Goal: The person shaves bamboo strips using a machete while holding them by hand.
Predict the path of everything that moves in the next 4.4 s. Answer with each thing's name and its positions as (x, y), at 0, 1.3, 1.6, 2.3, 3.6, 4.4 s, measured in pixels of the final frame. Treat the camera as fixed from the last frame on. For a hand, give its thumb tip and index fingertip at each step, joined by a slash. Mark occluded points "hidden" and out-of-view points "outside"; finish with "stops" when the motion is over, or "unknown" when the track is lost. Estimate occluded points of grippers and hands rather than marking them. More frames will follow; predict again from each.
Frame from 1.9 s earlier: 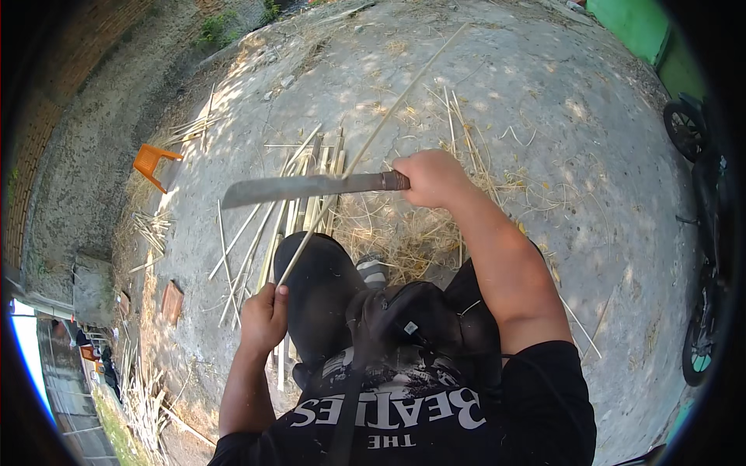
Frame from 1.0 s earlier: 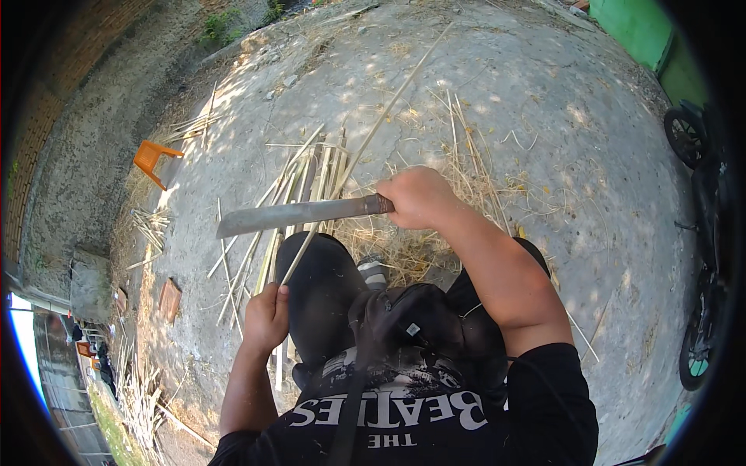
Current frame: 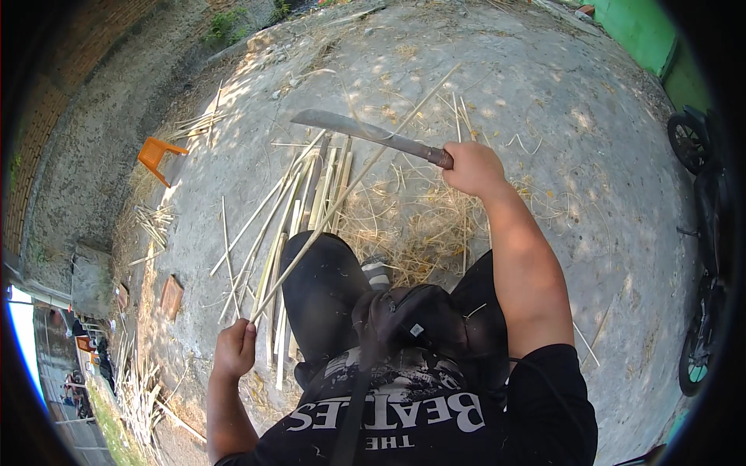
machete: (375, 134) (352, 147) (322, 198) (334, 199) (348, 166) (395, 119)
long bamboo strip: (356, 181) (347, 175) (346, 179) (332, 220) (307, 225) (297, 227)
left hand: (252, 325)/(249, 338) (281, 276)/(276, 280) (282, 273)/(276, 276) (273, 288)/(269, 290) (236, 300)/(235, 305) (217, 317)/(217, 320)
right hand: (449, 170)/(452, 164) (433, 178)/(439, 171) (413, 201)/(413, 194) (416, 205)/(416, 196) (432, 184)/(430, 178) (460, 166)/(461, 162)

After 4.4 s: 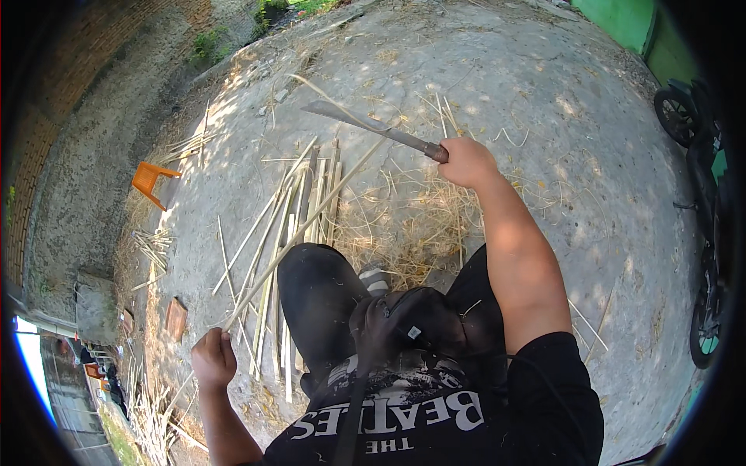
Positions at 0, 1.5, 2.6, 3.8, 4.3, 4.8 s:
machete: (378, 127) (310, 201) (290, 181) (307, 148) (368, 90) (311, 174)
long bamboo strip: (291, 241) (346, 159) (341, 154) (344, 159) (356, 184) (335, 170)
left hand: (221, 334)/(221, 338) (306, 259)/(311, 275) (312, 269)/(320, 288) (305, 277)/(309, 293) (300, 297)/(299, 313) (296, 285)/(301, 302)
right hand: (446, 168)/(446, 163) (400, 194)/(401, 184) (390, 205)/(392, 194) (400, 183)/(404, 176) (420, 163)/(421, 158) (401, 192)/(404, 184)

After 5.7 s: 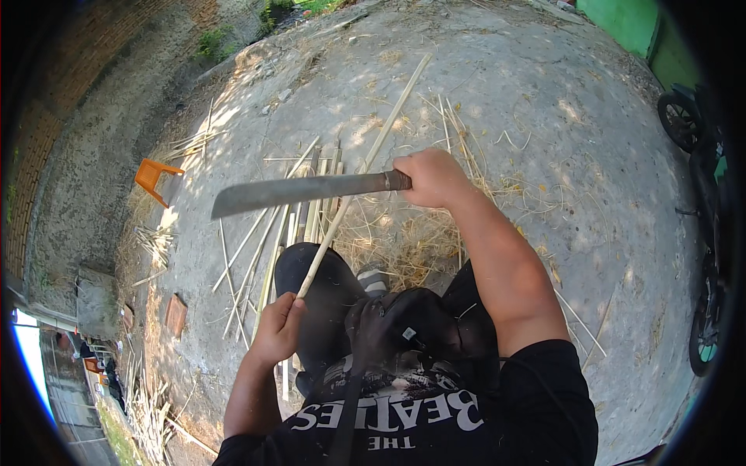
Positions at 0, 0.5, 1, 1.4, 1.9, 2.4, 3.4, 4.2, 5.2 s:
machete: (315, 188) (303, 243) (284, 230) (297, 192) (389, 84) (320, 156) (304, 234) (305, 190) (298, 246)
long bamboo strip: (349, 198) (339, 182) (335, 165) (339, 167) (354, 191) (328, 175) (346, 183) (339, 176) (348, 185)
left hand: (301, 300)/(302, 315) (296, 298)/(299, 314) (296, 284)/(300, 301) (303, 286)/(307, 301) (297, 308)/(298, 322) (297, 293)/(302, 306) (302, 296)/(302, 311) (294, 297)/(298, 312) (300, 296)/(303, 309)
right hand: (405, 190)/(408, 182) (393, 211)/(392, 202) (380, 214)/(380, 205) (392, 204)/(393, 194) (428, 160)/(434, 157) (408, 188)/(409, 183) (391, 216)/(391, 207) (401, 204)/(403, 196) (387, 218)/(385, 210)

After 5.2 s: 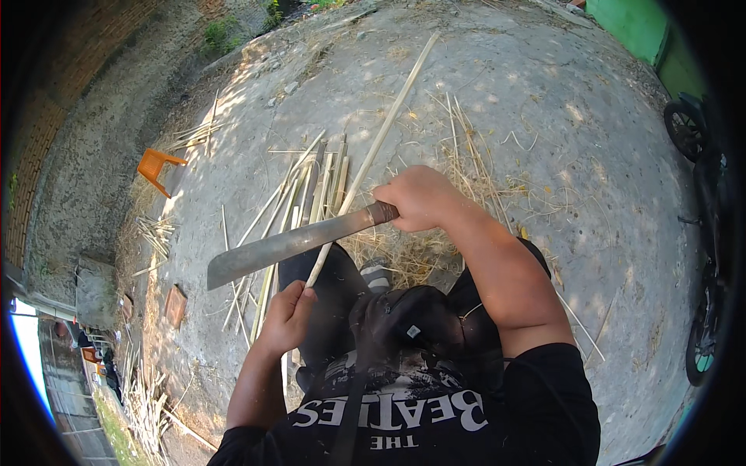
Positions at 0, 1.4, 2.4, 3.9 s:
machete: (305, 238) (385, 87) (328, 171) (505, 247)
long bamboo strip: (359, 178) (364, 193) (344, 154) hidden
left hand: (306, 289)/(308, 302) (311, 315)/(315, 328) (292, 271)/(292, 275) (273, 341)/(272, 346)
right hand: (397, 213)/(396, 205) (429, 158)/(440, 156) (419, 181)/(425, 172) (503, 295)/(513, 296)

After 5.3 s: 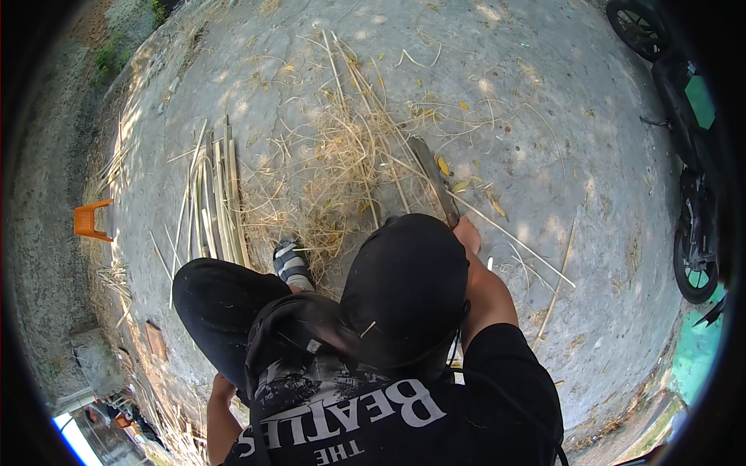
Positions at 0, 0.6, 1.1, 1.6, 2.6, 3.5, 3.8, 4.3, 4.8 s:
machete: (435, 178) (441, 188) (512, 198) (528, 133) (564, 186) (689, 99) (263, 80) (146, 231) (145, 237)
thin bamboo strip: (484, 218) (482, 238) (451, 115) (439, 102) (353, 152) (109, 74) (126, 114) (119, 166) (144, 180)
left hand: (237, 369)/(236, 365) (244, 366)/(249, 365) (199, 315)/(202, 312) (210, 215)/(205, 201) (265, 135)/(263, 114) (109, 145)/(134, 148) (137, 225)/(156, 239) (152, 293)/(162, 301) (166, 294)/(174, 297)
right hand: (451, 230)/(460, 224) (467, 265)/(481, 263) (535, 265)/(547, 260) (572, 262)/(583, 254) (596, 341)/(607, 320) (666, 215)/(662, 220) (410, 221)/(439, 181) (228, 213)/(225, 195) (226, 223)/(221, 205)

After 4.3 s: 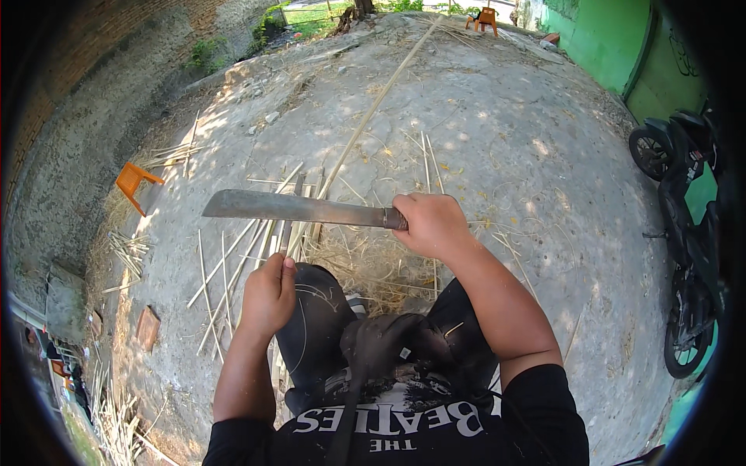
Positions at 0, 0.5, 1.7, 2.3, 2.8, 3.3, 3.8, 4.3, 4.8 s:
machete: (307, 210) (299, 213) (362, 160) (499, 145) (517, 251) (504, 271) (470, 266) (450, 266) (453, 266)
thin bamboo strip: (347, 148) (361, 170) (350, 217) (110, 287) (59, 320) hidden hidden hidden hidden
left hand: (290, 258)/(287, 272) (304, 266)/(301, 274) (289, 296)/(285, 304) (126, 296)/(136, 296) (64, 314)/(68, 306) (206, 323)/(196, 319) (253, 393)/(256, 400) (233, 370)/(231, 373) (241, 389)/(241, 392)
right hand: (397, 228)/(403, 215) (391, 234)/(396, 220) (432, 206)/(439, 200) (514, 210)/(520, 211) (533, 301)/(541, 303) (516, 327)/(523, 327) (476, 327)/(483, 327) (463, 307)/(469, 305) (462, 302)/(468, 303)

